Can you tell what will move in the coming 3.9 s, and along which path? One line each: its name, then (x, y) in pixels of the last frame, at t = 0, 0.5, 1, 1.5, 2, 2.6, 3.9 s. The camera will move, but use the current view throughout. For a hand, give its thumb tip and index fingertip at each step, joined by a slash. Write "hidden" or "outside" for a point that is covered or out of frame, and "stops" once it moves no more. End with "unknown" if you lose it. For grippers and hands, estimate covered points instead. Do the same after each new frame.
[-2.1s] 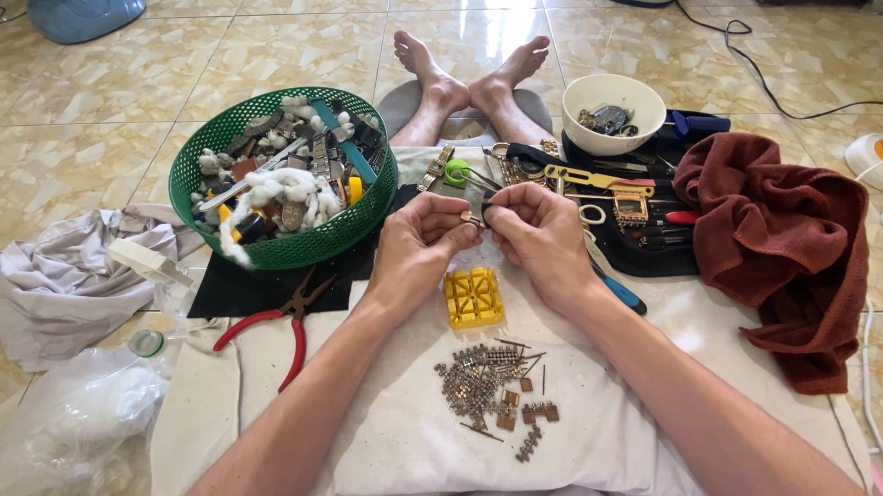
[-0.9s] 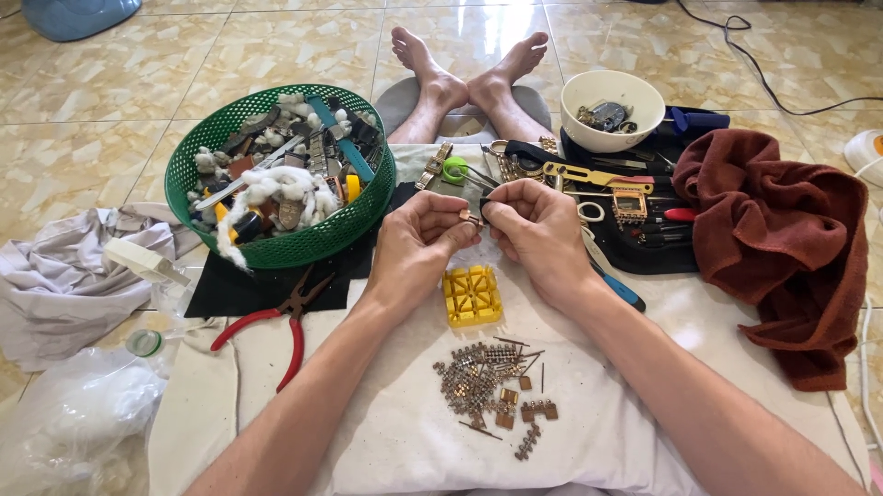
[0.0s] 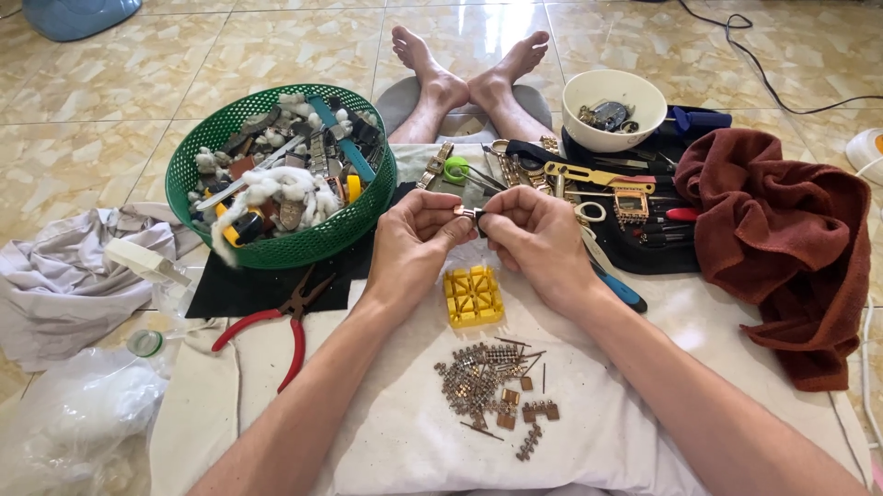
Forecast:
left hand: (466, 223)/(458, 201) (467, 223)/(457, 204) (469, 223)/(459, 204) (468, 225)/(460, 204) (468, 228)/(458, 208) (468, 228)/(458, 205) (461, 218)/(442, 189)

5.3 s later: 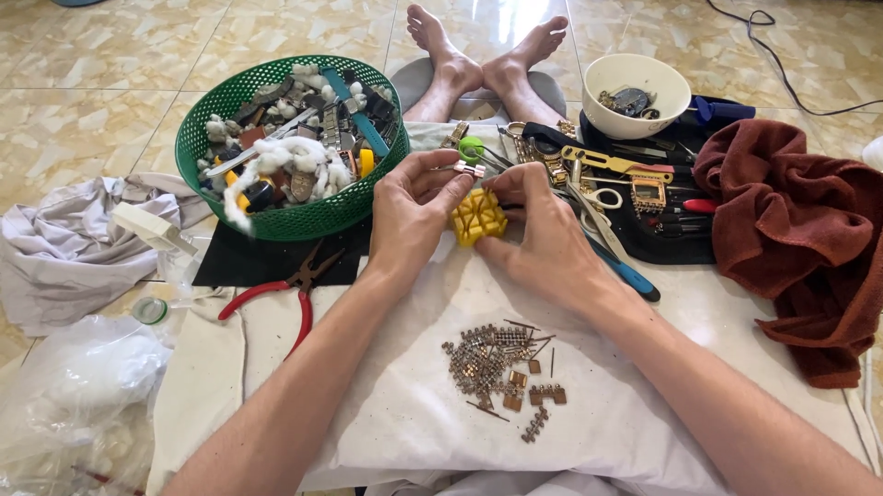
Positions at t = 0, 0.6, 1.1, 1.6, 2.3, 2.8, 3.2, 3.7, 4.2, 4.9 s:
small gold watch band link piece: (469, 169) (482, 186) (486, 196) (481, 190) stops
straight metal tweezers: (498, 160) (498, 160) (498, 160) (498, 160) (498, 160) (498, 160) (510, 165) (510, 163) (524, 144) (525, 139)
left hand: (469, 180)/(459, 152) (469, 202)/(480, 172) (465, 201)/(475, 165) (480, 229)/(471, 156) (460, 175)/(458, 183) (456, 170)/(459, 182) (452, 164)/(459, 170) (467, 172)/(451, 157) (484, 186)/(456, 150) (491, 236)/(467, 144)
right hand: (484, 245)/(501, 185) (483, 239)/(505, 169) (480, 237)/(506, 169) (521, 195)/(513, 185) (527, 210)/(541, 196) (532, 184)/(539, 182) (526, 182)/(537, 170) (526, 178)/(533, 173) (536, 167)/(544, 161) (535, 155)/(532, 145)

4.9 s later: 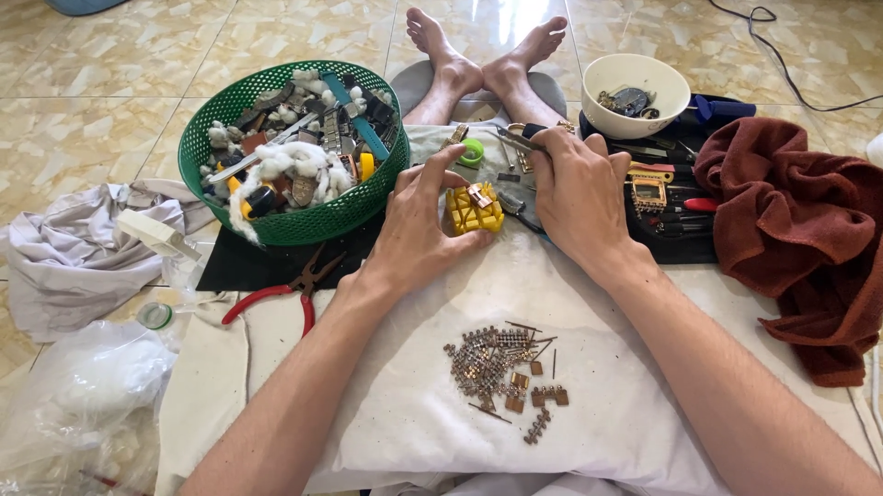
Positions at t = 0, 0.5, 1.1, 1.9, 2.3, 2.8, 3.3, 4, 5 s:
straight metal tweezers: (521, 141) (519, 141) (524, 147) (504, 158) (506, 155) (509, 152) (504, 178) (508, 182) (514, 187)
left hand: (491, 238)/(465, 147) (499, 205)/(464, 153) (487, 200)/(449, 120) (486, 236)/(458, 148) (486, 234)/(455, 148) (477, 219)/(445, 135) stops
right hand: (533, 156)/(531, 146) (538, 159)/(533, 143) (535, 163)/(533, 149) (511, 167)/(512, 158) (515, 163)/(513, 154) (521, 160)/(514, 153) (512, 186)/(508, 177) (520, 191)/(515, 182) (529, 198)/(526, 189)

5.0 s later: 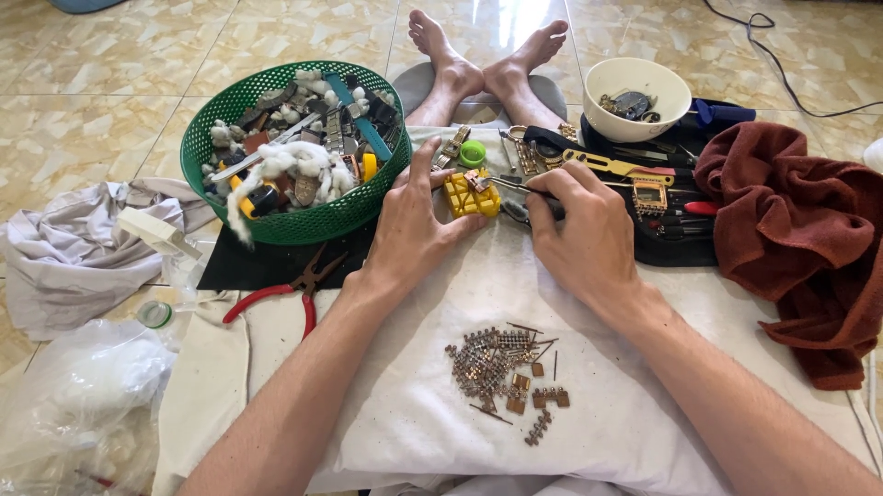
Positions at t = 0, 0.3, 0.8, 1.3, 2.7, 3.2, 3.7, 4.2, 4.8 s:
yellow plastic watch band holder: (472, 196) (472, 195) (471, 195) (471, 196) (489, 230) stops
straight metal tweezers: (519, 187) (522, 188) (505, 151) (505, 159) (519, 167) stops
curved-tip metal tweezers: hidden hidden hidden hidden (555, 202) (551, 190) (561, 185) (501, 173) (445, 191)
left hand: (484, 219)/(441, 137) (484, 218)/(442, 135) (484, 220)/(443, 134) (485, 221)/(444, 136) (467, 187)/(472, 190) (464, 184)/(463, 196) (458, 184)/(459, 184) (495, 203)/(488, 186) (452, 188)/(456, 175)
right hand: (532, 199)/(529, 190) (536, 200)/(528, 193) (518, 159)/(514, 153) (516, 171)/(514, 161) (562, 219)/(571, 216) (529, 184)/(532, 173) (556, 183)/(560, 175) (502, 172)/(504, 170) (539, 241)/(541, 215)

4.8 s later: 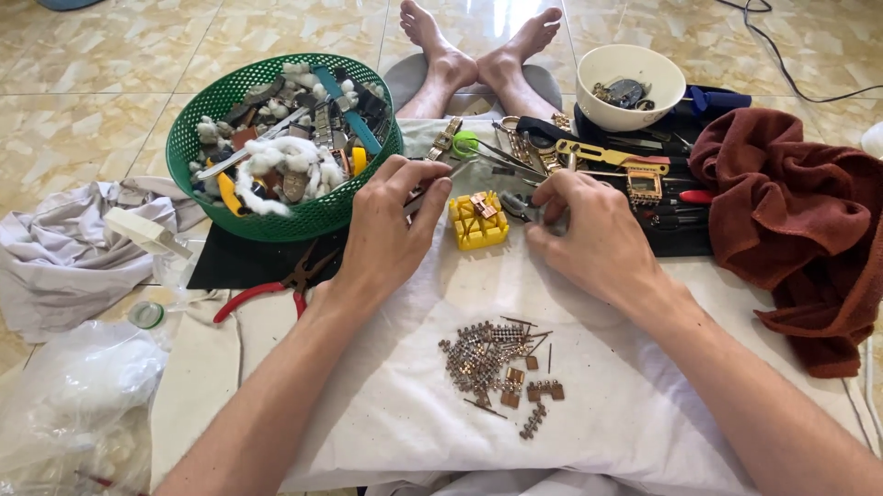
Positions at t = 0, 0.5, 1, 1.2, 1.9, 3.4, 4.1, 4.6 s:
curved-tip metal tweezers: (436, 183) (434, 204) (428, 209) (430, 215) (436, 221) (433, 221) (439, 221) (440, 215)
left hand: (443, 180)/(448, 167) (443, 200)/(447, 191) (441, 206)/(446, 198) (441, 219)/(443, 206) (448, 225)/(448, 213) (436, 217)/(436, 205) (449, 225)/(452, 216) (449, 218)/(451, 202)
right hand: (534, 233)/(535, 206) (519, 208)/(516, 199) (517, 183)/(518, 182) (517, 189)/(513, 191) (513, 203)/(507, 205) (514, 203)/(509, 208) (520, 199)/(516, 201) (520, 199)/(515, 200)

